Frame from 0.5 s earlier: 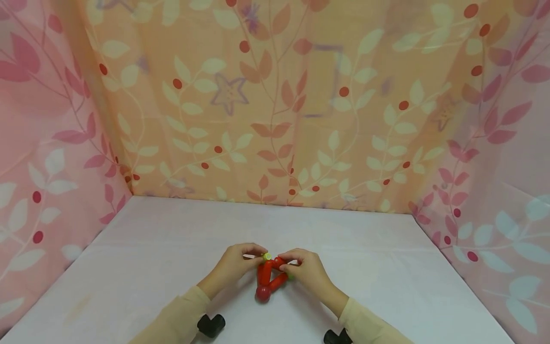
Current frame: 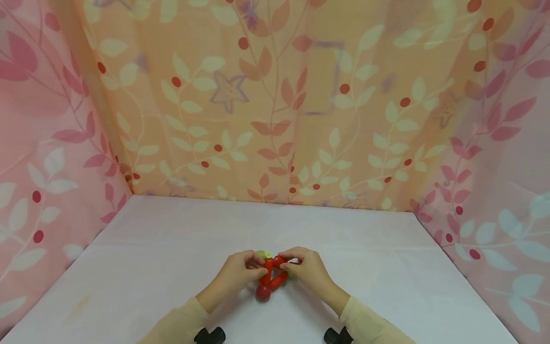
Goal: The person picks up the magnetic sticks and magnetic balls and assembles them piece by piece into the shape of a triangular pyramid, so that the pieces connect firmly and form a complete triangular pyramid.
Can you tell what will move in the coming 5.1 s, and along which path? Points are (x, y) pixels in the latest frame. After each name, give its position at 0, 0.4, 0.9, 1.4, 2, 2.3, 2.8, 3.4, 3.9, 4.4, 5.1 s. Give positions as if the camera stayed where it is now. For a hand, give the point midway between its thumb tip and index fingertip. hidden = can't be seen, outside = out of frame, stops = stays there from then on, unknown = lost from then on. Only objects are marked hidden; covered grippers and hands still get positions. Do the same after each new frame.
left hand: (264, 272) (263, 266) (265, 258) (265, 259) (266, 259) (267, 258) (267, 258) (254, 251) (255, 253) (257, 256) (257, 258)
right hand: (277, 262) (277, 263) (276, 262) (276, 262) (276, 262) (276, 262) (277, 262) (304, 249) (308, 253) (304, 256) (302, 258)

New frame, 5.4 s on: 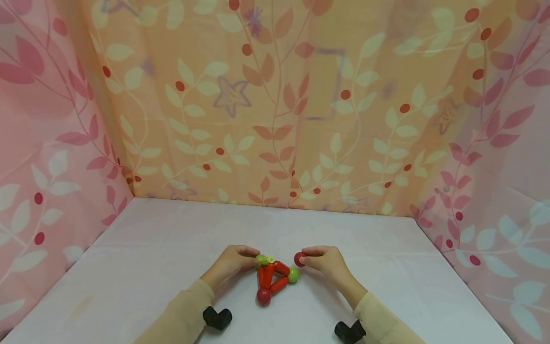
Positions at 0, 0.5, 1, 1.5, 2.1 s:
red magnetic ball: (300, 259) (293, 258) (288, 257) (280, 255) (275, 258)
right hand: (300, 258) (293, 256) (288, 255) (279, 252) (274, 254)

